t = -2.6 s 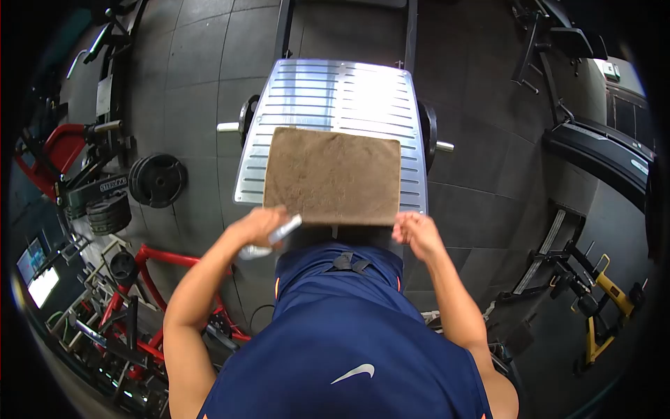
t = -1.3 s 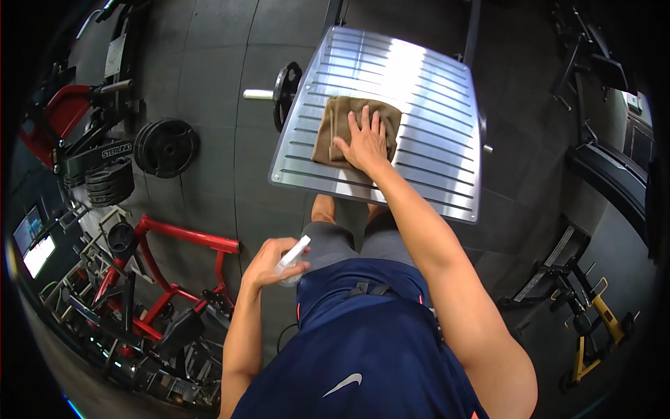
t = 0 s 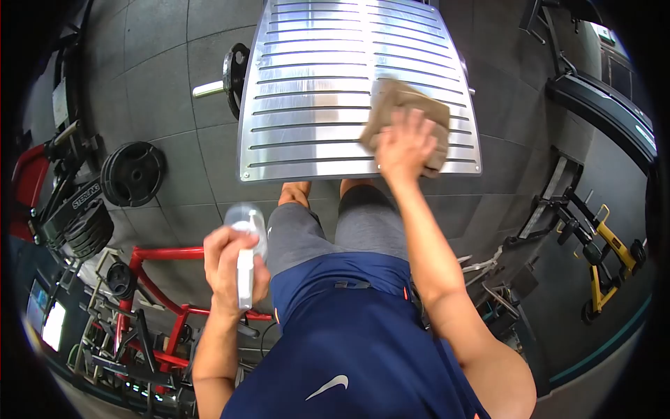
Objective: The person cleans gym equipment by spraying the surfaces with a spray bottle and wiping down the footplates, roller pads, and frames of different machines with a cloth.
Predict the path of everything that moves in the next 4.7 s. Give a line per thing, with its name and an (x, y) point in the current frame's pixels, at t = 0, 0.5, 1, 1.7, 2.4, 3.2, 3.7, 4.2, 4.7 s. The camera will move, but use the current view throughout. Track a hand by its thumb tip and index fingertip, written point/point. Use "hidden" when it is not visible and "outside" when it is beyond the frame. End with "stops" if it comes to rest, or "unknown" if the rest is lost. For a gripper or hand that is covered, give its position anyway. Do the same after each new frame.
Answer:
brown cloth: (406, 126) (459, 128) (460, 124) (278, 51) (367, 47) (449, 72) (448, 68) (420, 16) (416, 7)
clear spray bottle with white nozzle: (246, 249) (259, 111) (388, 97) (259, 219) (220, 227) (304, 37) (349, 27) (337, 110) (265, 149)
left hand: (254, 254)/(252, 236) (298, 68)/(272, 73) (419, 76)/(401, 73) (281, 212)/(277, 210) (240, 223)/(238, 215) (321, 38)/(311, 29) (385, 14)/(368, 13) (355, 113)/(350, 102) (297, 146)/(292, 138)
right hand: (395, 131)/(410, 114) (452, 133)/(463, 115) (445, 131)/(463, 114) (265, 68)/(265, 44) (338, 55)/(355, 31) (438, 73)/(451, 61) (436, 72)/(449, 59) (393, 11)/(409, 4) (399, 8)/(412, 2)

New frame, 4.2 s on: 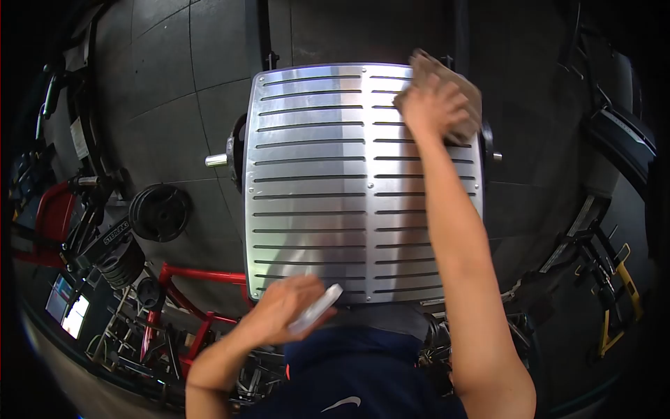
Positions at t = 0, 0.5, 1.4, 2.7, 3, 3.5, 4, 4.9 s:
brown cloth: (442, 96) (438, 83) (418, 138) (256, 243) (452, 217) (482, 274) (500, 351) (468, 156)
clear spray bottle with white nozzle: (312, 312) (260, 332) (231, 323) (208, 333) (201, 334) (290, 387) (444, 397) (482, 350)
left hand: (329, 312)/(326, 300) (283, 333)/(280, 323) (244, 329)/(242, 319) (216, 336)/(214, 329) (210, 341)/(208, 330) (302, 389)/(295, 378) (448, 397)/(448, 392) (494, 345)/(491, 339)
right hand: (408, 91)/(429, 76) (416, 86)/(434, 72) (385, 144)/(402, 126) (275, 259)/(253, 238) (416, 218)/(436, 208) (464, 292)/(470, 282) (504, 360)/(509, 347) (467, 165)/(475, 136)

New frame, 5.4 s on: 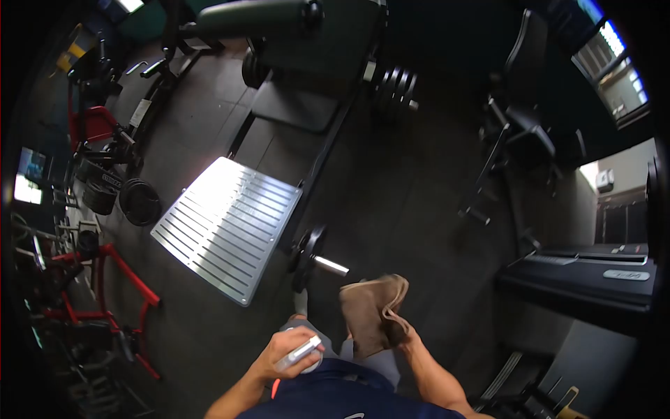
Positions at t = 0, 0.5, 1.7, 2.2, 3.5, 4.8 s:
brown cloth: (374, 312) (462, 294) (297, 1) (297, 11) (205, 28) (217, 12)
clear spray bottle with white nozzle: (300, 354) (436, 357) (285, 18) (231, 20) (303, 38) outside
left hand: (317, 356)/(320, 349) (467, 356)/(472, 337) (283, 14)/(280, 13) (234, 4)/(224, 15) (315, 28)/(287, 24) (322, 0)/outside
right hand: (384, 310)/(371, 307) (472, 301)/(437, 289) (309, 4)/(304, 7) (306, 13)/(302, 18) (208, 36)/(201, 38) (225, 14)/(216, 13)

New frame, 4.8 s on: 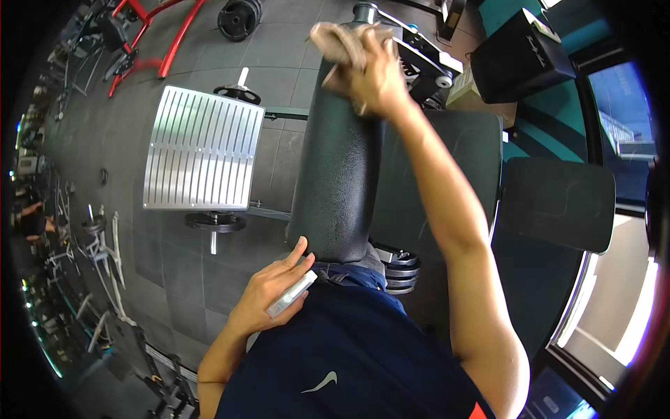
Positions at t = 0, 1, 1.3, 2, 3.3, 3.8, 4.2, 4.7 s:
brown cloth: (353, 61) (398, 193) (335, 271) (297, 229) (393, 232) (344, 52) outside (347, 37)
clear spray bottle with white nozzle: (289, 296) (275, 291) (226, 287) (197, 284) (276, 201) (285, 287) stops
left hand: (304, 295)/(314, 258) (281, 279)/(293, 258) (229, 278)/(239, 257) (201, 279)/(210, 257) (339, 182)/(330, 173) (301, 285)/(292, 237) stops
right hand: (347, 80)/(354, 57) (398, 204)/(384, 199) (329, 265)/(344, 251) (274, 233)/(277, 221) (362, 250)/(374, 227) (344, 59)/(350, 54) outside (329, 43)/(336, 27)

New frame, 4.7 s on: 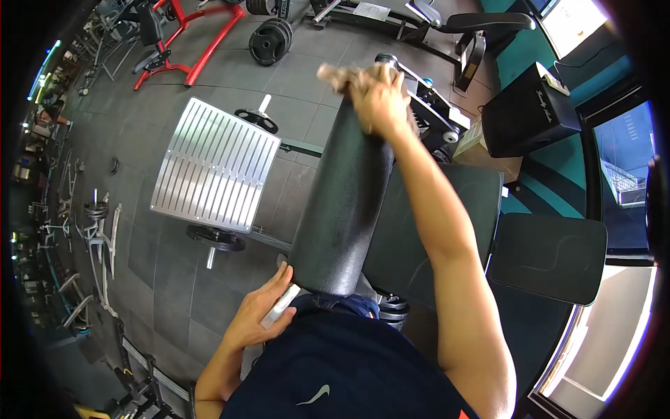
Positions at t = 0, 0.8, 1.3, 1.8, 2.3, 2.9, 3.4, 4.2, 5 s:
brown cloth: (366, 89) (368, 94) (396, 152) (305, 271) (383, 92) (433, 273) (338, 243) (392, 86) (355, 164)
clear spray bottle with white nozzle: (276, 311) (273, 307) (265, 306) (262, 291) (256, 267) (307, 229) (282, 307) (280, 308) (249, 297)
left hand: (293, 311)/(291, 268) (287, 311)/(292, 269) (274, 308)/(287, 271) (273, 294)/(285, 268) (275, 258)/(277, 244) (359, 221)/(341, 212) (292, 309)/(295, 269) (295, 310)/(296, 267) (255, 298)/(269, 275)
right hand: (349, 93)/(357, 77) (357, 98)/(368, 82) (393, 160)/(394, 160) (295, 292)/(301, 258) (389, 96)/(396, 97) (446, 276)/(430, 264) (340, 252)/(345, 214) (389, 100)/(401, 87) (334, 180)/(341, 162)

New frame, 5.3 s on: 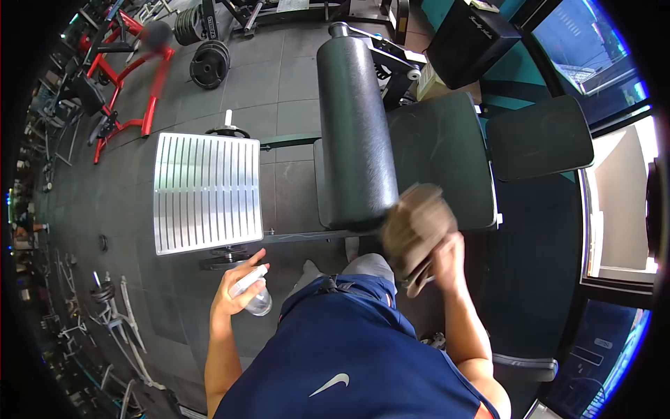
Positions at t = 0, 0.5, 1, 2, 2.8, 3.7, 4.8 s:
brown cloth: (418, 236) (365, 192) (346, 79) (455, 167) (357, 101) (339, 150) (347, 42)
clear spray bottle with white nozzle: (254, 291) (243, 319) (258, 295) (353, 190) (304, 286) (295, 284) (294, 297)
left hand: (261, 285)/(264, 267) (247, 308)/(252, 288) (253, 283)/(255, 273) (388, 174)/(368, 172) (296, 261)/(298, 270) (287, 261)/(289, 270) (287, 274)/(290, 281)
right hand: (420, 240)/(411, 216) (353, 196)/(362, 169) (341, 78)/(345, 56) (458, 166)/(445, 162) (363, 123)/(355, 93) (343, 148)/(321, 133) (333, 66)/(328, 57)

